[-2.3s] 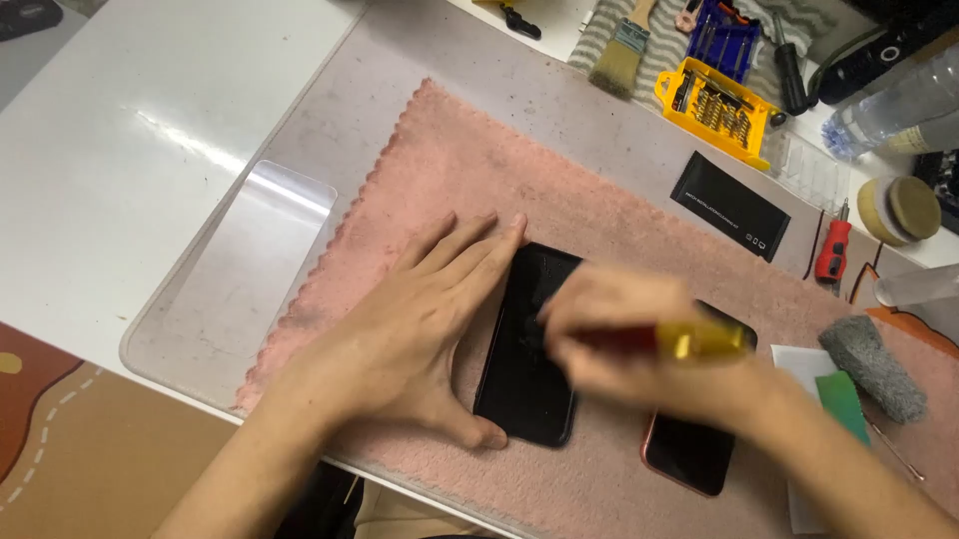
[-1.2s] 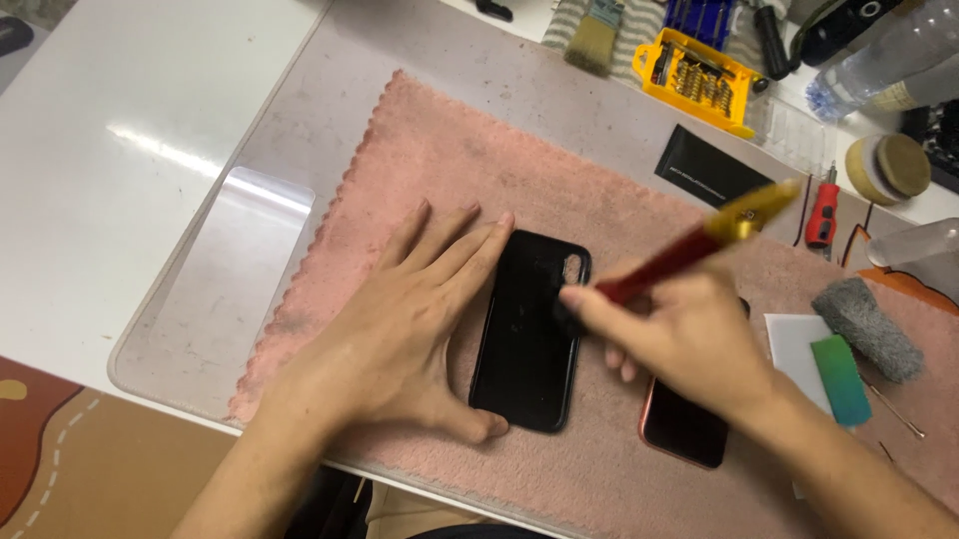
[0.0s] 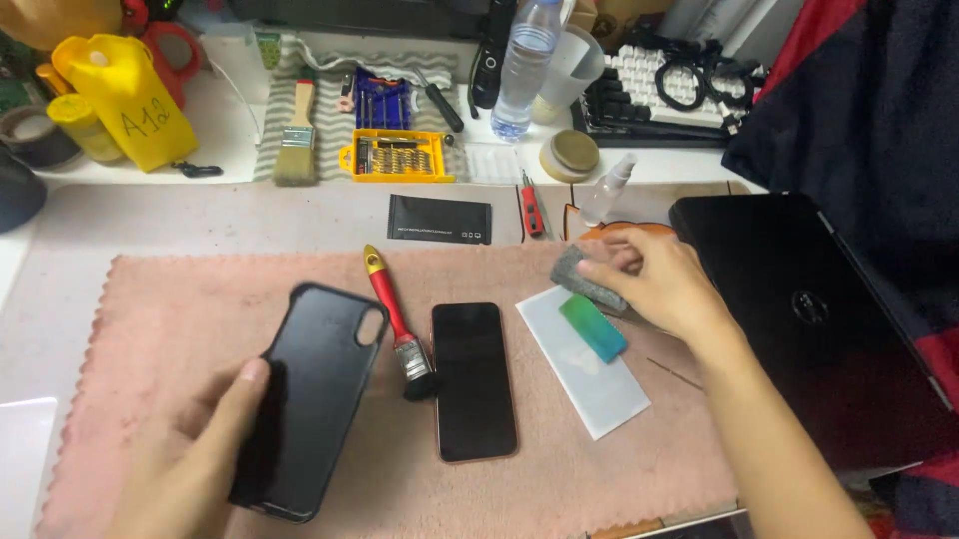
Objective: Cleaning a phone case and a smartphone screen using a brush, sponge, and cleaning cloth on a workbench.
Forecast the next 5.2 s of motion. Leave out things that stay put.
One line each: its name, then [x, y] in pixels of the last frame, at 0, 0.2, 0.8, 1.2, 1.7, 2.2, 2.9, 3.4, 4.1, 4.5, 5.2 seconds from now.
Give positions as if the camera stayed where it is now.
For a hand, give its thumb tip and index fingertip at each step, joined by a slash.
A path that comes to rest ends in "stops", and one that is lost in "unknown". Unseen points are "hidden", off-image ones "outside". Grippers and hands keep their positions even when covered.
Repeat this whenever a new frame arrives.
black phone case: [309, 401] [349, 374] [509, 433] [500, 443] [493, 439] [480, 435] [456, 379] [433, 381] [459, 408] [444, 409] [412, 444]
grey cleaning cloth: [587, 279] [589, 278] [545, 334] [516, 365] [501, 378] [479, 379] [418, 435] [402, 490] [425, 403] [425, 405] [366, 436]
left hand: [257, 370]/[287, 365] [286, 349]/[375, 331] [466, 411]/[490, 338] [478, 414]/[486, 337] [465, 407]/[491, 342] [451, 412]/[489, 345] [411, 388]/[460, 349] [383, 376]/[439, 317] [408, 383]/[450, 354] [395, 390]/[437, 339] [290, 369]/[372, 304]
right hand: [582, 271]/[601, 245] [568, 281]/[576, 264] [514, 334]/[538, 319] [503, 372]/[510, 342] [508, 378]/[496, 361] [496, 378]/[488, 360] [456, 427]/[425, 410] [448, 468]/[399, 460] [456, 380]/[440, 375] [476, 390]/[437, 372] [375, 424]/[387, 393]

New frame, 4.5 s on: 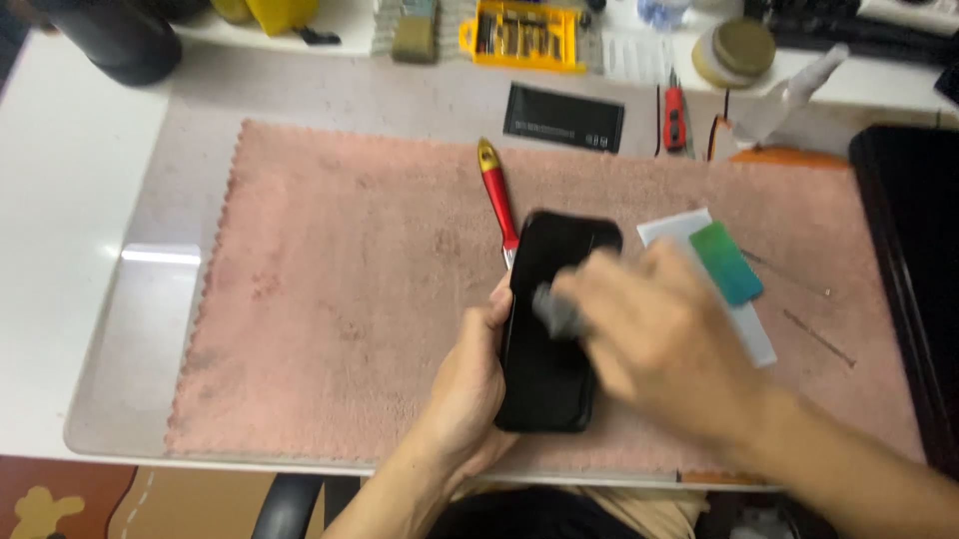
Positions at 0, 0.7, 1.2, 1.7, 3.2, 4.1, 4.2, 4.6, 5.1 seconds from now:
black phone case: [554, 322] [527, 347] [503, 305] [518, 320] [554, 278] [551, 319] [552, 300] [545, 285] [537, 334]
grey cleaning cloth: [557, 310] [523, 317] [537, 315] [550, 295] [538, 281] [551, 313] [521, 337] [511, 312] [564, 244]
left hand: [509, 294]/[554, 251] [418, 251]/[497, 200] [447, 294]/[504, 201] [470, 296]/[515, 212] [491, 321]/[504, 250] [512, 378]/[509, 291] [512, 390]/[492, 273] [510, 387]/[497, 271] [528, 403]/[511, 275]
right hand: [594, 308]/[558, 283] [497, 320]/[513, 292] [504, 310]/[516, 289] [544, 287]/[538, 261] [517, 274]/[528, 281] [526, 302]/[539, 309] [502, 345]/[500, 324] [513, 326]/[498, 291] [548, 243]/[557, 240]

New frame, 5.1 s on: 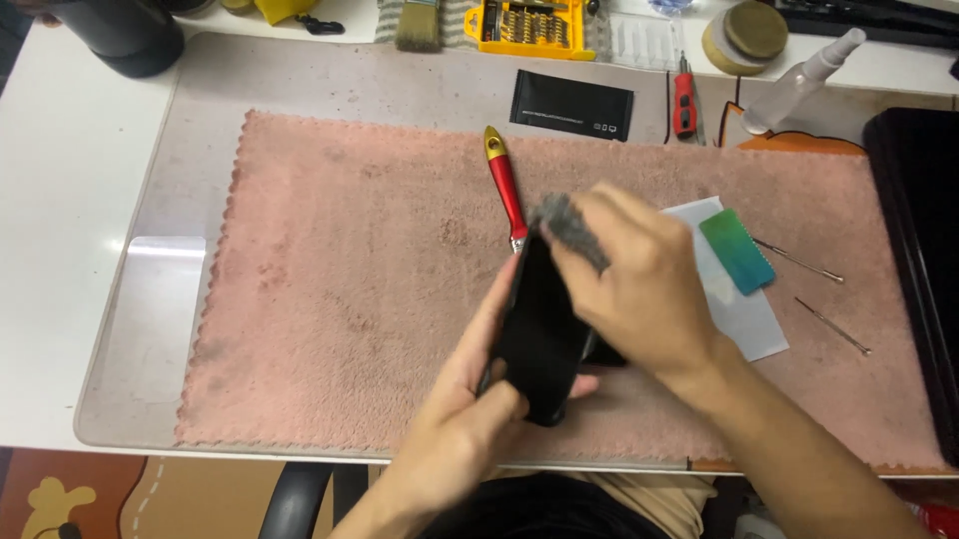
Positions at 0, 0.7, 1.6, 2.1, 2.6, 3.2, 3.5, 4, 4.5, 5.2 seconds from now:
black phone case: [542, 322] [516, 330] [534, 318] [511, 265] [524, 281] [459, 297] [454, 317] [415, 330] [375, 294] [406, 316]
grey cleaning cloth: [569, 229] [531, 275] [550, 271] [497, 315] [527, 331] [668, 298] [550, 323] [377, 305] [317, 323] [392, 325]
left hand: [534, 391]/[515, 261] [453, 306]/[492, 222] [485, 294]/[533, 232] [453, 249]/[539, 215] [461, 234]/[543, 187] [335, 261]/[379, 207] [300, 322]/[258, 242] [366, 394]/[279, 225] [340, 378]/[271, 222] [337, 366]/[321, 243]
right hand: [554, 228]/[562, 225] [520, 260]/[521, 255] [539, 250]/[547, 246] [520, 307]/[484, 286] [504, 335]/[512, 347] [632, 277]/[631, 279] [524, 350]/[499, 308] [405, 307]/[374, 299] [343, 353]/[320, 351] [419, 354]/[386, 352]

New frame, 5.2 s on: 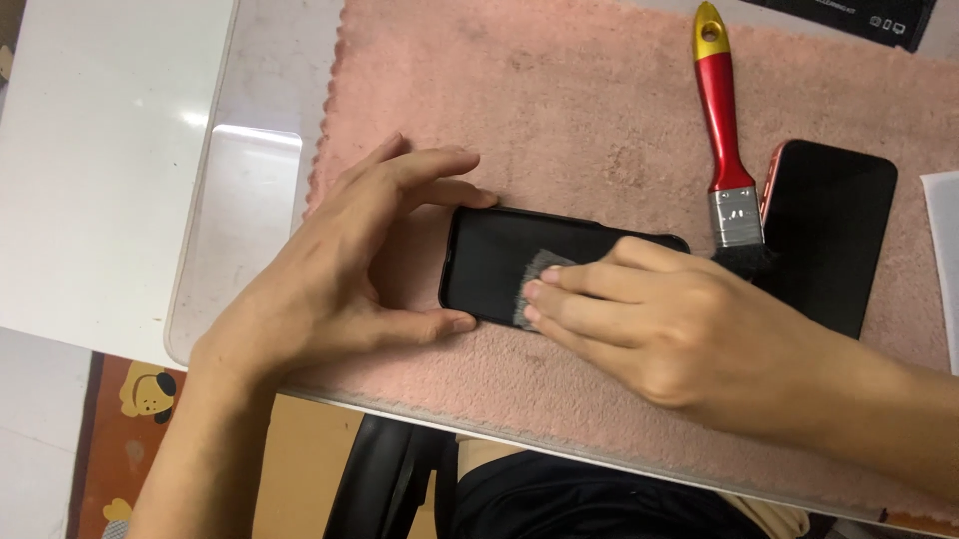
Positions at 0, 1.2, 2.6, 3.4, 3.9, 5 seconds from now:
black phone case: [554, 273] [536, 294] [554, 270] [527, 263] [553, 260] [544, 261]
grey cleaning cloth: [539, 284] [453, 276] [637, 262] [883, 239] [789, 239] [685, 268]
left hand: [477, 334]/[474, 165] [469, 348]/[431, 113] [499, 340]/[477, 169] [481, 341]/[422, 174] [586, 344]/[558, 281] [571, 360]/[522, 177]
right hand: [572, 328]/[530, 318] [467, 277]/[445, 274] [681, 280]/[632, 266] [874, 194]/[834, 167] [726, 271]/[725, 231] [711, 289]/[643, 237]

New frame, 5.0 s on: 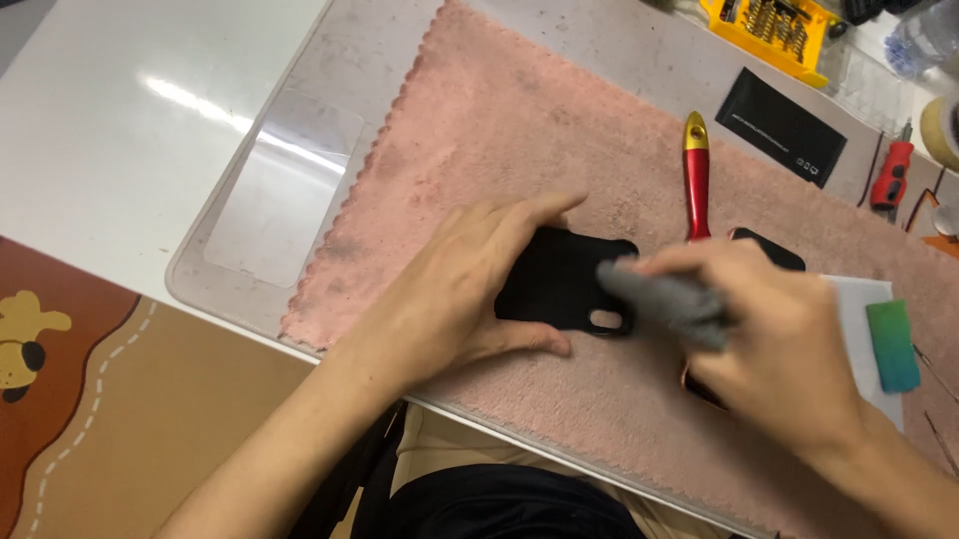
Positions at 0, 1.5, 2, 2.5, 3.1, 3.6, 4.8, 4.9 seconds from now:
black phone case: [551, 280] [572, 266] [555, 257] [545, 260] [519, 239] [532, 261] [542, 281] [543, 282]
grey cleaning cloth: [670, 302] [470, 268] [489, 327] [496, 329] [516, 287] [655, 289] [633, 369] [649, 365]
left hand: [573, 360]/[577, 198] [497, 346]/[453, 123] [485, 305]/[483, 167] [498, 332]/[484, 170] [495, 331]/[494, 189] [486, 335]/[497, 180] [493, 346]/[472, 139] [492, 347]/[470, 135]
right hand: [684, 325]/[645, 271] [460, 286]/[460, 225] [451, 326]/[438, 296] [469, 333]/[456, 312] [554, 293]/[491, 302] [675, 301]/[607, 286] [626, 339]/[594, 366] [672, 339]/[615, 371]

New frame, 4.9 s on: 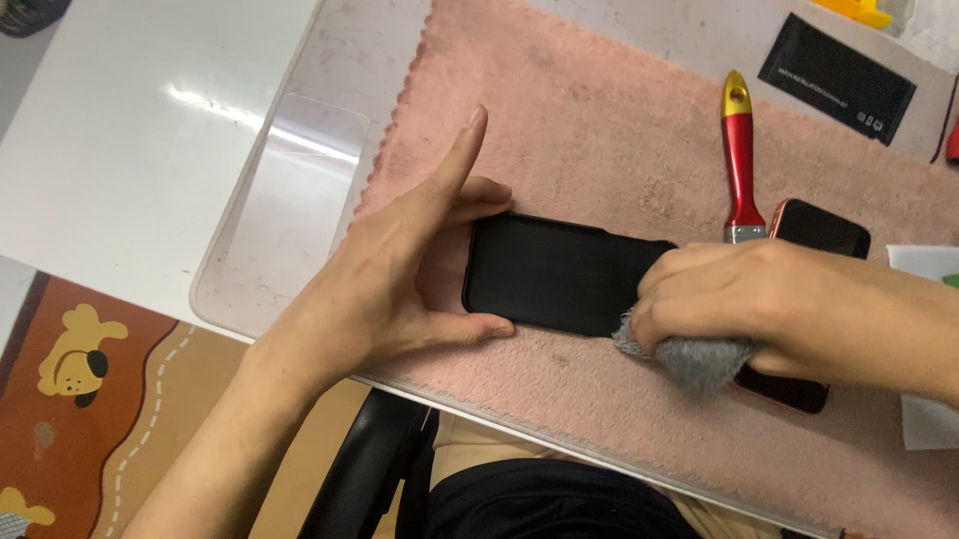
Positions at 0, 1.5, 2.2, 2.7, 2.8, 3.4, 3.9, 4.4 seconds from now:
black phone case: [566, 277] [605, 258] [615, 267] [613, 258] [606, 260] [595, 270] [635, 273] [675, 260]
grey cleaning cloth: [689, 356] [565, 302] [661, 263] [658, 279] [637, 262] [610, 242] [612, 256] [663, 293]
left hand: [516, 347]/[474, 123] [574, 340]/[429, 166] [640, 317]/[615, 212] [632, 321]/[612, 231] [633, 321]/[605, 228] [617, 319]/[566, 141] [669, 334]/[612, 213] [714, 337]/[615, 192]
right hand: [714, 325]/[651, 364] [575, 276]/[551, 244] [669, 242]/[649, 218] [654, 271]/[669, 261] [657, 236]/[651, 235] [648, 249]/[640, 248] [646, 276]/[639, 267] [675, 321]/[640, 263]

